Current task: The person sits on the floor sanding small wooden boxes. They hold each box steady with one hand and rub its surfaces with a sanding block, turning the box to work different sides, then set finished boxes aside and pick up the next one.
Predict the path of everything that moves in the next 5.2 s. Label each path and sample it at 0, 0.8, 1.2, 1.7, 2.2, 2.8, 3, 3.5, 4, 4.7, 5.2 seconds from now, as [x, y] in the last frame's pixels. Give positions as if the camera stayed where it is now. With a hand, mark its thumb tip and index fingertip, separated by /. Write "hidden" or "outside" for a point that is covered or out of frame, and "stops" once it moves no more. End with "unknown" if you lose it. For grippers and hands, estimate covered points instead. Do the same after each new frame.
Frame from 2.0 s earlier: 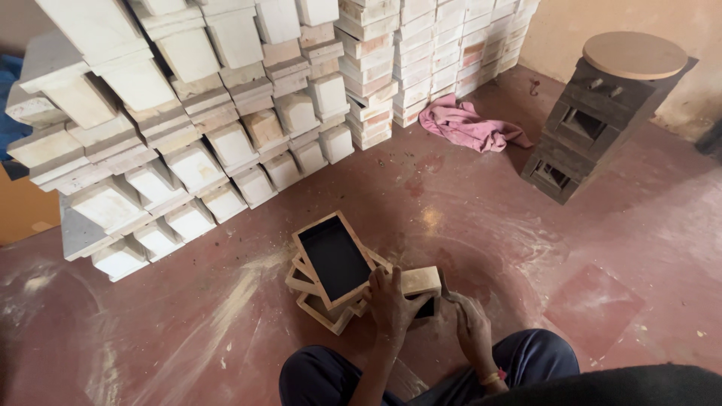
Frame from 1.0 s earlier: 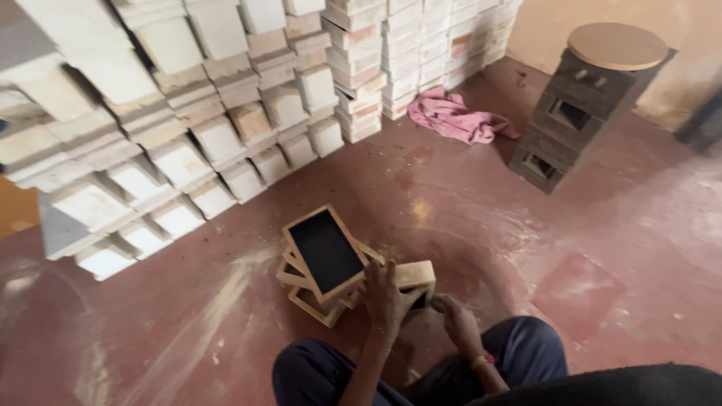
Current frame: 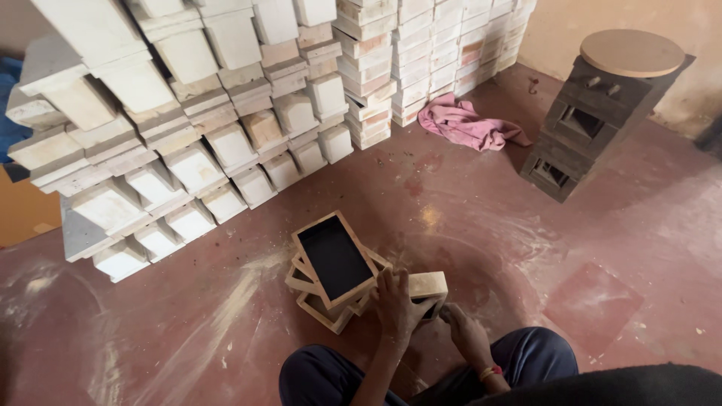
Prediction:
folded green sandpaper: [443, 312] [453, 277] [443, 303] [438, 306] [438, 308] [445, 314] [447, 297] [447, 303] [447, 303] [439, 311] [438, 309]
right hand: [449, 317]/[445, 308] [468, 298]/[465, 288] [457, 316]/[452, 299] [451, 310]/[444, 298] [449, 314]/[445, 299] [456, 318]/[445, 306] [460, 302]/[451, 292] [456, 310]/[450, 294] [454, 307]/[451, 292] [443, 314]/[440, 301] [444, 313]/[442, 299]

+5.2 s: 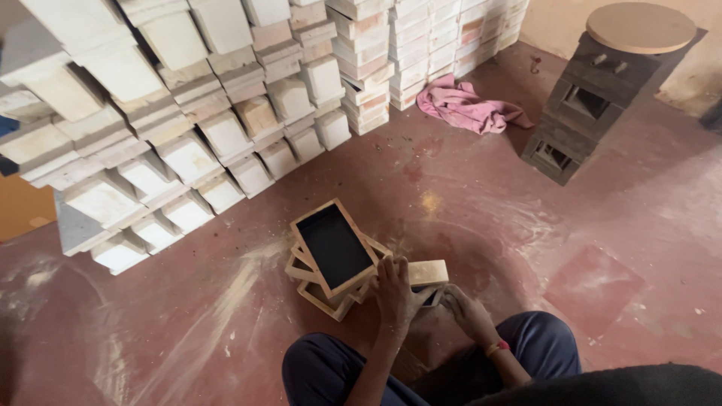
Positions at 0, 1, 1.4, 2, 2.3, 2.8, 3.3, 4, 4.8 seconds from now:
wooden box with blue lining: [426, 281] [430, 286] [420, 282] [445, 267] [557, 253] [579, 262] [594, 274] stops
wooden box with dark lining: [334, 247] [334, 247] [334, 247] [329, 243] [333, 241] [338, 241] [379, 233] [416, 287] [416, 290]
folded green sandpaper: [441, 294] [492, 264] [494, 268] [497, 275] [567, 292] [587, 305] [513, 288] [444, 278] [438, 277]
left hand: [440, 285]/[401, 260] [421, 289]/[398, 261] [411, 277]/[394, 258] [398, 273]/[383, 252] [384, 274]/[364, 248] [377, 262]/[369, 262] [338, 255]/[346, 244] [383, 256]/[391, 259] [386, 260]/[388, 262]
right hand: [446, 299]/[444, 284] [493, 283]/[486, 275] [435, 287]/[454, 249] [470, 258]/[489, 253] [586, 264]/[613, 287] [607, 246]/[608, 271] [574, 256]/[532, 255] [446, 294]/[440, 284] [443, 299]/[434, 288]

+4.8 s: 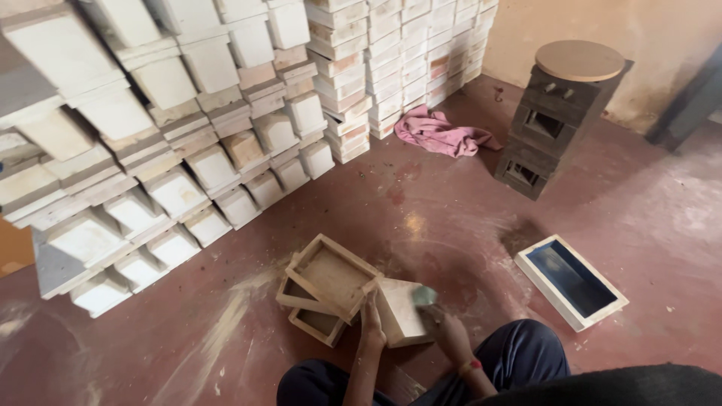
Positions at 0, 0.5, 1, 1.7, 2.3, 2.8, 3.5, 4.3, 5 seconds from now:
wooden box with dark lining: [403, 312] [409, 309] [410, 311] [425, 323] [411, 301] stops
folded green sandpaper: [423, 297] [426, 291] [427, 293] [441, 276] [448, 287] [430, 293] [434, 298] [432, 289] [441, 296]
left hand: [371, 283]/[374, 285] [376, 283]/[378, 277] [381, 288]/[386, 287] [420, 325]/[406, 293] [403, 321]/[390, 283] [394, 320]/[384, 281] [393, 327]/[390, 288] [391, 320]/[387, 286] [391, 320]/[386, 286]
right hand: [429, 318]/[420, 308] [428, 304]/[418, 296] [431, 307]/[423, 300] [460, 296]/[453, 287] [453, 303]/[448, 292] [440, 315]/[436, 305] [440, 316]/[431, 298] [434, 316]/[424, 290] [446, 324]/[433, 296]

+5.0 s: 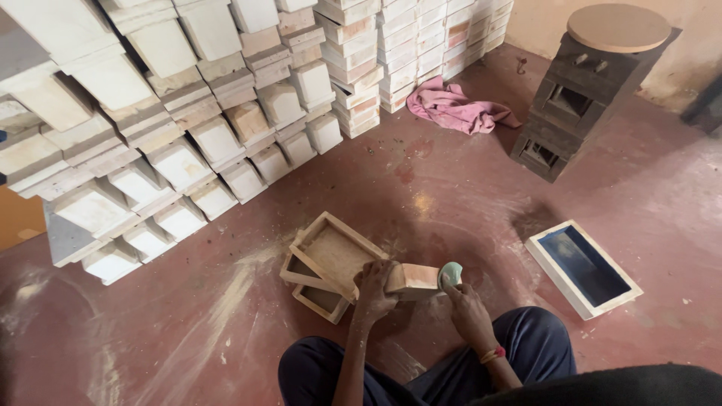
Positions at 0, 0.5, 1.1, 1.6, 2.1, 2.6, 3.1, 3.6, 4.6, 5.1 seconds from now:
folded green sandpaper: [450, 274] [451, 286] [430, 284] [462, 278] [458, 290] [430, 327] [437, 289] [429, 311] [430, 308] [460, 289]
left hand: [400, 295]/[396, 262] [418, 300]/[403, 270] [408, 297]/[397, 264] [424, 298]/[409, 269] [420, 286]/[398, 270] [415, 284]/[408, 270] [405, 272]/[408, 270] [387, 266]/[390, 264] [389, 268]/[387, 265] [409, 280]/[416, 266]
right hand: [455, 301]/[443, 274] [453, 305]/[447, 293] [445, 308]/[431, 291] [468, 306]/[459, 279] [465, 310]/[462, 293] [427, 327]/[422, 312] [442, 309]/[438, 288] [436, 326]/[430, 309] [432, 330]/[428, 312] [462, 308]/[467, 288]

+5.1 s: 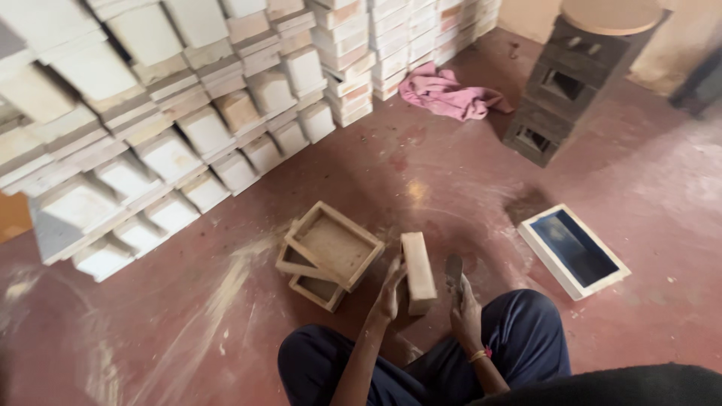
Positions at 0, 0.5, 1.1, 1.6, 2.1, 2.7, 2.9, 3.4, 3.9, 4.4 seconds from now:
wooden box with dark lining: [419, 272] [419, 256] [424, 260] [410, 268] [416, 268] [415, 266] [414, 267] [411, 255] [415, 254] [419, 256]
folded green sandpaper: [453, 273] [470, 273] [457, 280] [438, 290] [446, 290] [452, 276] [443, 295] [436, 282] [454, 206] [450, 237]
left hand: [404, 265]/[410, 251] [395, 274]/[408, 244] [387, 274]/[416, 248] [410, 272]/[397, 259] [419, 268]/[405, 254] [417, 268]/[398, 255] [416, 270]/[394, 255] [415, 269]/[413, 270] [416, 272]/[394, 245] [417, 278]/[398, 249]
right hand: [455, 290]/[460, 272] [466, 290]/[479, 274] [455, 291]/[458, 270] [446, 304]/[442, 283] [450, 295]/[445, 277] [457, 292]/[454, 274] [451, 311]/[441, 293] [445, 297]/[439, 288] [466, 237]/[463, 226] [459, 246]/[447, 238]

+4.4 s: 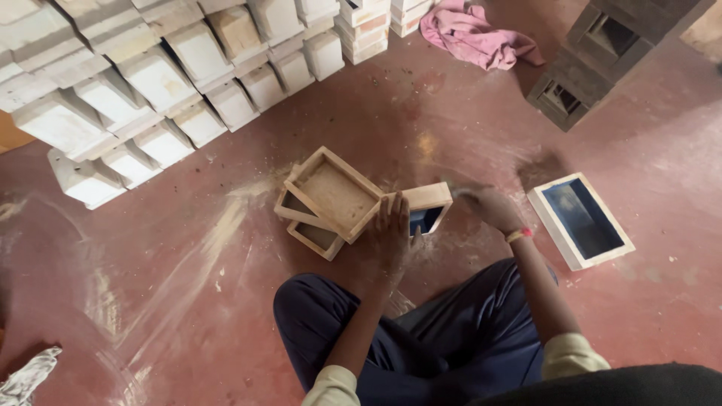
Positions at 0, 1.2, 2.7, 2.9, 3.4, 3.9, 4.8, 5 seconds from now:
wooden box with dark lining: [424, 208] [424, 218] [427, 216] [429, 216] [428, 224] [432, 222] [439, 217] [434, 215]
folded green sandpaper: [458, 191] [442, 240] [454, 229] [459, 210] [453, 237] [477, 194] [445, 240] [434, 232]
left hand: [419, 229]/[404, 198] [395, 228]/[403, 213] [403, 233]/[409, 210] [403, 233]/[408, 212] [408, 237]/[394, 204] [433, 248]/[404, 216] [429, 240]/[410, 214] [420, 237]/[401, 211]
right hand: [466, 201]/[454, 192] [450, 251]/[441, 237] [460, 241]/[453, 222] [463, 241]/[457, 225] [456, 242]/[454, 229] [486, 238]/[478, 221] [443, 234]/[466, 216] [417, 252]/[447, 217]

